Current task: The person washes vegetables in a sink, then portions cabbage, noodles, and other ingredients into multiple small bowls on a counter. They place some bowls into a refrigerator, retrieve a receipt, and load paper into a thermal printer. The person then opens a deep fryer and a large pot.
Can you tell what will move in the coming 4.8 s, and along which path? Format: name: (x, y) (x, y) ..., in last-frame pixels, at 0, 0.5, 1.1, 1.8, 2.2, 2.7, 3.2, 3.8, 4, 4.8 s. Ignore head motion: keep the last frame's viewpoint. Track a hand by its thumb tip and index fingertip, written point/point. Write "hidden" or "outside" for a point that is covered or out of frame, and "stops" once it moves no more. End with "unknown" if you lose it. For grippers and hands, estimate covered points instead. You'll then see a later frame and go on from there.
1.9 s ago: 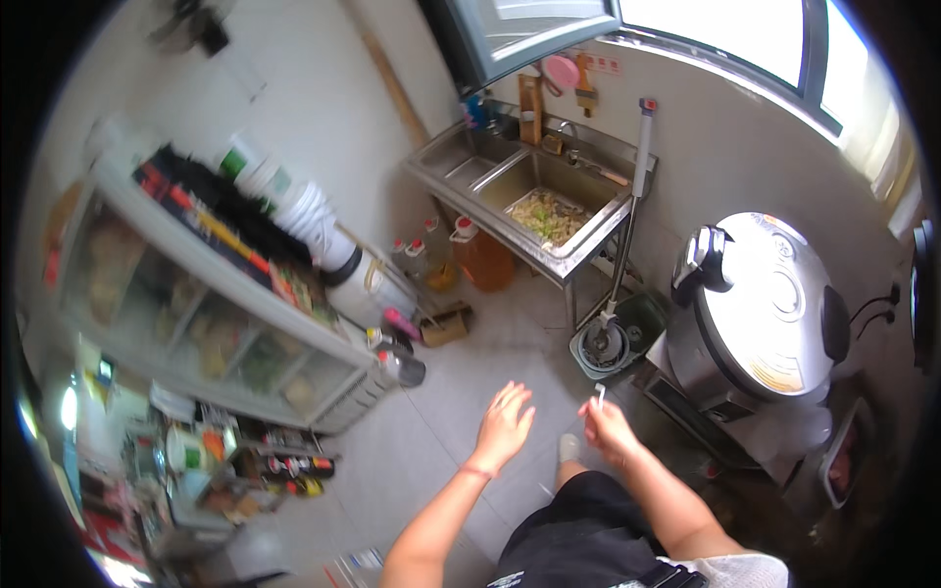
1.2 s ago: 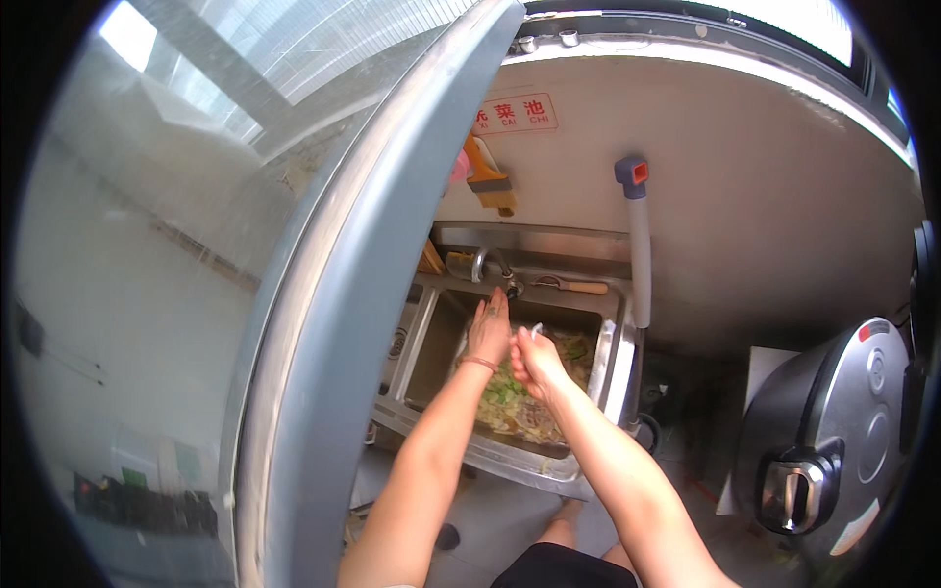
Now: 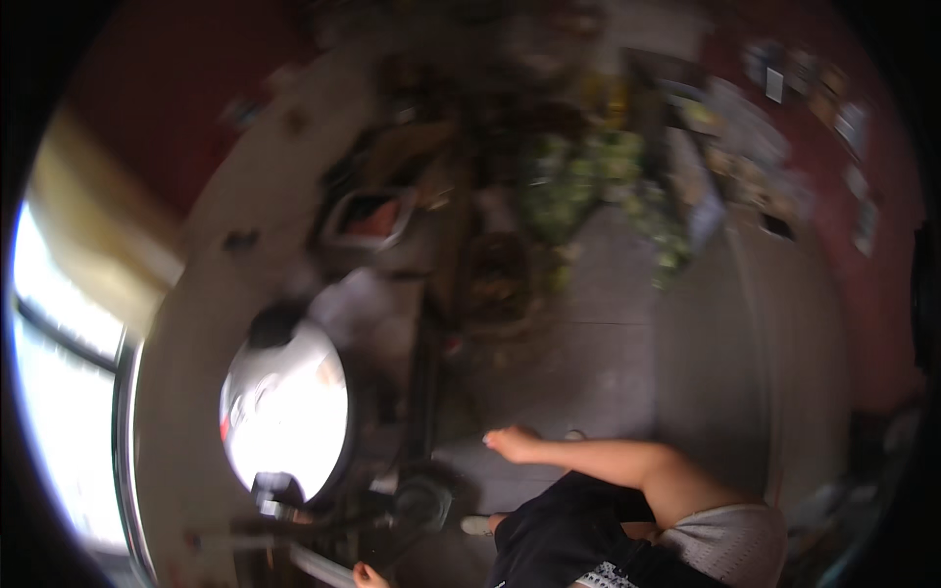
short white noodle strand: (488, 438) (712, 253) (733, 222) (751, 192) hidden hidden hidden hidden hidden hidden
left hand: (372, 575)/(354, 571) (468, 425)/(461, 426) (645, 185)/(646, 183) (750, 192)/(751, 193) (743, 134)/(746, 138) (728, 19)/(737, 26) unknown
right hand: (480, 451)/(482, 450) (713, 257)/(707, 255) (749, 205)/(744, 202) (754, 197)/(749, 197) (756, 181)/(753, 181) (726, 157)/(730, 157) (719, 127)/(722, 127) (724, 108)/(726, 106) (714, 128)/(713, 128) (717, 137)/(715, 137)

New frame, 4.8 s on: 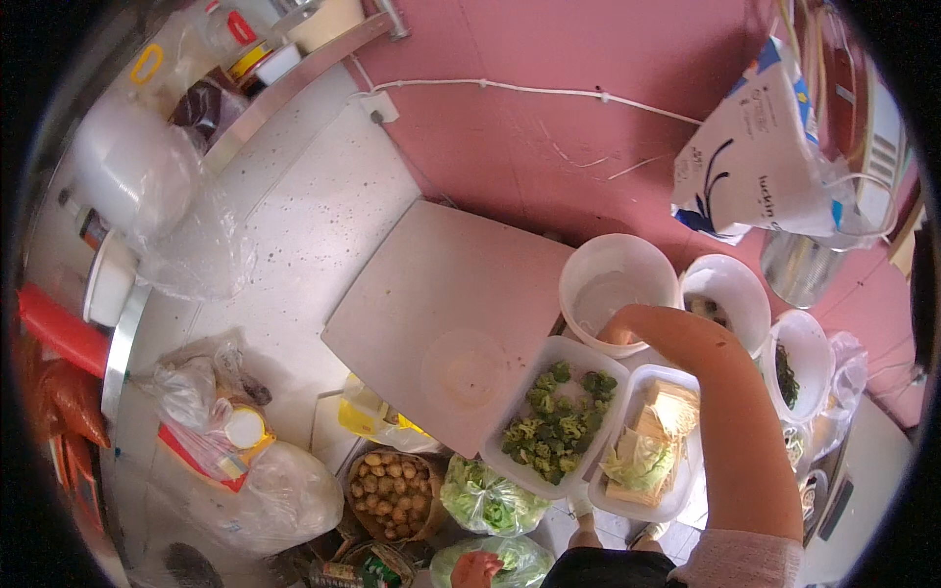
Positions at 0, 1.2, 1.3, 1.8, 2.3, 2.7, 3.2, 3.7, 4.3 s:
white noodle strands: hidden (801, 521) (778, 536) (776, 557) (764, 567) (765, 548) (761, 544) (791, 463) (837, 501)
left hand: outside/(478, 558) (601, 545)/(606, 545) (630, 546)/(634, 547) (666, 563)/(668, 563) (735, 570)/(742, 555) (752, 555)/(761, 542) (740, 542)/(740, 539) (727, 522)/(735, 508) (620, 297)/(619, 286)
right hand: (633, 348)/(622, 340) (804, 523)/(798, 514) (781, 536)/(776, 527) (776, 554)/(776, 544) (764, 567)/(769, 554) (766, 556)/(770, 545) (778, 544)/(770, 543) (781, 480)/(784, 474) (839, 504)/(836, 503)

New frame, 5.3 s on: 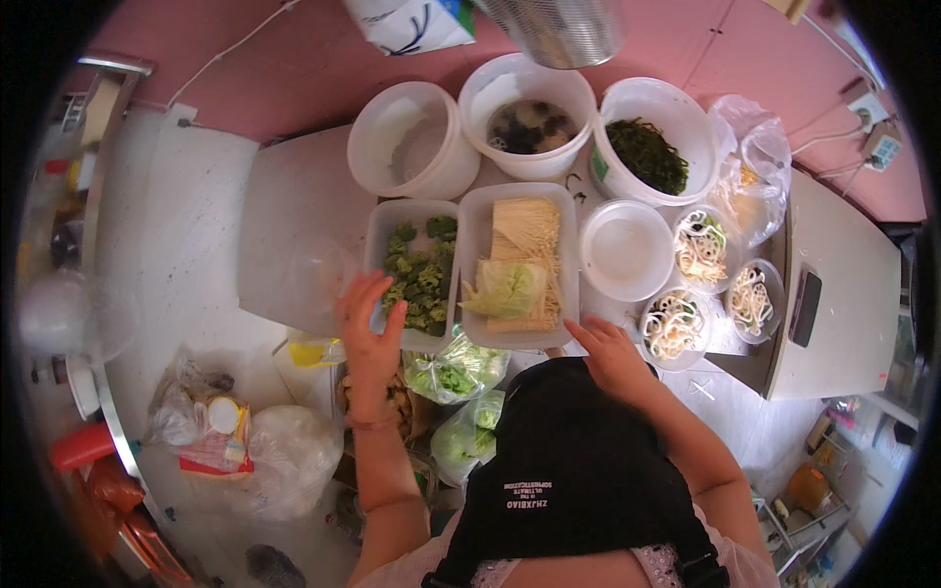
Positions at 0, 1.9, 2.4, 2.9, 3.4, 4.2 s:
pale cabbage chunk: (507, 288) (507, 288) (501, 275) (508, 292) (502, 293) (558, 294)
light green cabbage piece: hidden (679, 320) (703, 238) stops
left hand: (399, 304)/(385, 279) (710, 339)/(707, 322) (504, 294)/(468, 269) (485, 306)/(476, 298) (461, 303)/(461, 285) (605, 346)/(600, 343)
right hand: (580, 358)/(569, 326) (726, 317)/(718, 316) (696, 285)/(693, 266) (543, 290)/(533, 261) (530, 286)/(533, 260) (634, 288)/(628, 287)

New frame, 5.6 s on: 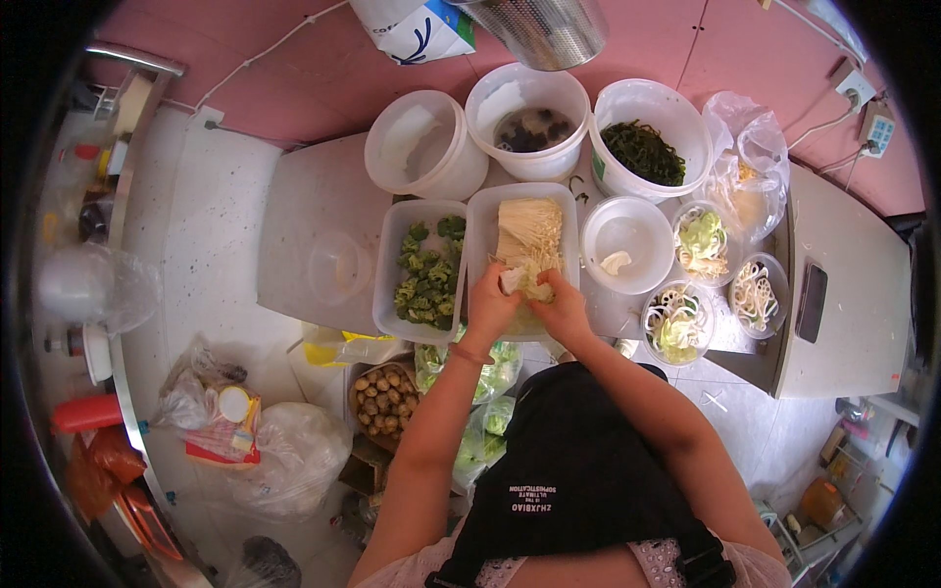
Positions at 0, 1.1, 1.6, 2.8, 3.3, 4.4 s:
pale cabbage chunk: (525, 282) (527, 281) (535, 283) (629, 293) (671, 301) (759, 296)
pale yellow cabbage leaf: hidden hidden hidden hidden (575, 297) (549, 290)
left hand: (520, 290)/(511, 271) (528, 314)/(521, 261) (540, 315)/(516, 261) (571, 278)/(555, 236) (683, 299)/(677, 293) (512, 236)/(510, 227)
right hand: (532, 305)/(546, 283) (545, 298)/(546, 274) (545, 314)/(541, 260) (647, 297)/(660, 267) (693, 300)/(696, 288) (561, 314)/(565, 296)

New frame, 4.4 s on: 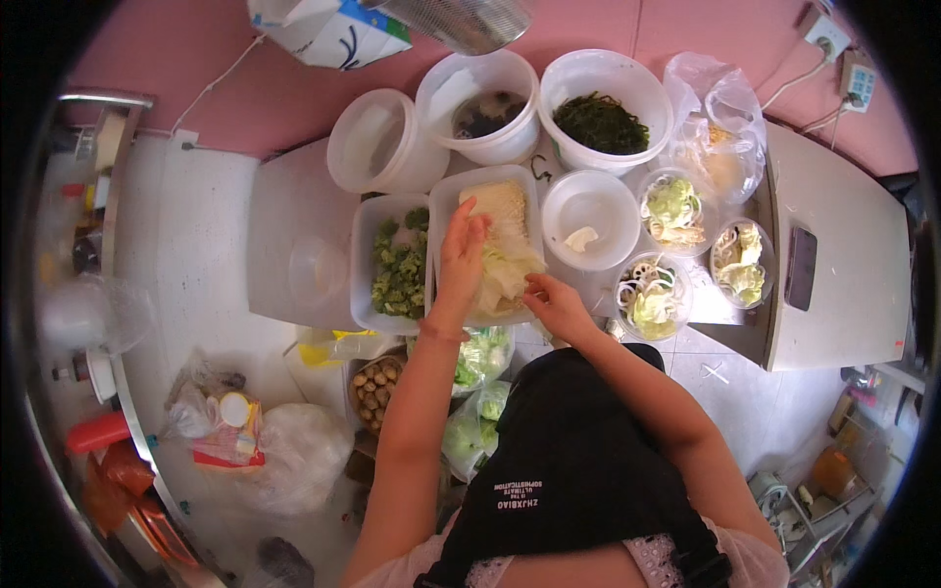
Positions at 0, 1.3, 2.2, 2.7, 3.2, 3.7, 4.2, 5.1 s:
pale yellow cabbage leaf: (504, 273) (545, 244) (572, 277) (623, 272) (600, 288) (537, 234) (653, 295) (653, 295)
left hand: (468, 223)/(467, 214) (537, 235)/(530, 213) (544, 249)/(549, 246) (620, 270)/(620, 226) (598, 274)/(611, 274) (524, 225)/(544, 221) (527, 253)/(523, 235) (642, 332)/(647, 322)
right hand: (529, 296)/(534, 278) (588, 207)/(612, 195) (599, 303)/(611, 297) (646, 289)/(656, 283) (619, 311)/(630, 301) (642, 222)/(653, 221) (653, 219)/(653, 193) (655, 327)/(656, 327)

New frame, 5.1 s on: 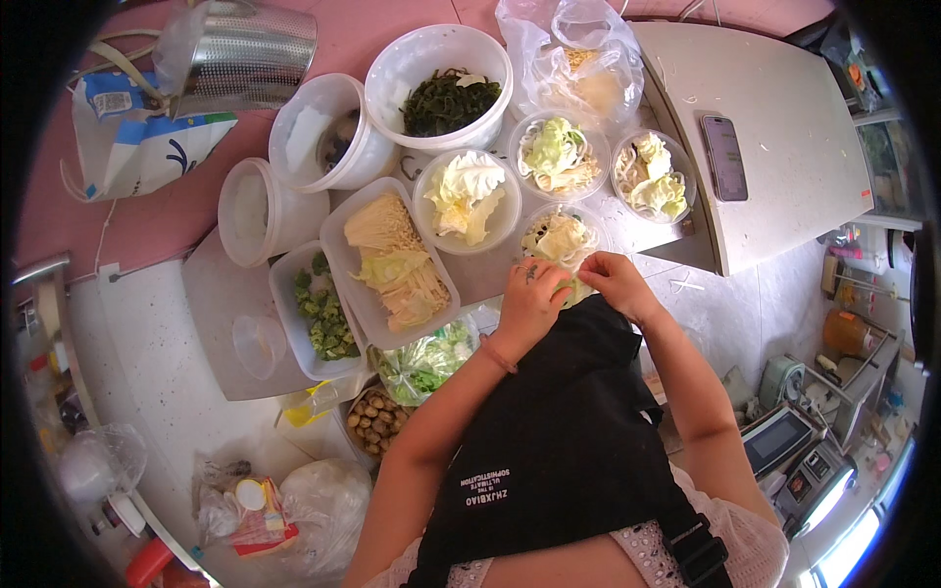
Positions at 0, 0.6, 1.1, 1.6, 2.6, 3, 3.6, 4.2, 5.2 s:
white cabbage leaf: (470, 179) (470, 179) (470, 179) (470, 179) (472, 180) (423, 189) (443, 189) (464, 190) (474, 201)
thin green cabbage leaf: (391, 268) (391, 268) (391, 268) (379, 273) (552, 150) (564, 145) (592, 125) (553, 147) (553, 147)
left hand: (565, 290)/(565, 279) (560, 282)/(563, 273) (504, 303)/(521, 307) (410, 330)/(383, 304) (472, 204)/(465, 171) (427, 198)/(420, 184) (452, 244)/(440, 217) (455, 231)/(445, 207) (447, 217)/(433, 208)
right hand: (581, 278)/(582, 277) (574, 273)/(572, 265) (598, 243)/(596, 225) (421, 285)/(404, 265) (589, 164)/(586, 134) (592, 168)/(599, 136) (613, 124)/(599, 112) (575, 183)/(574, 150) (498, 201)/(508, 186)

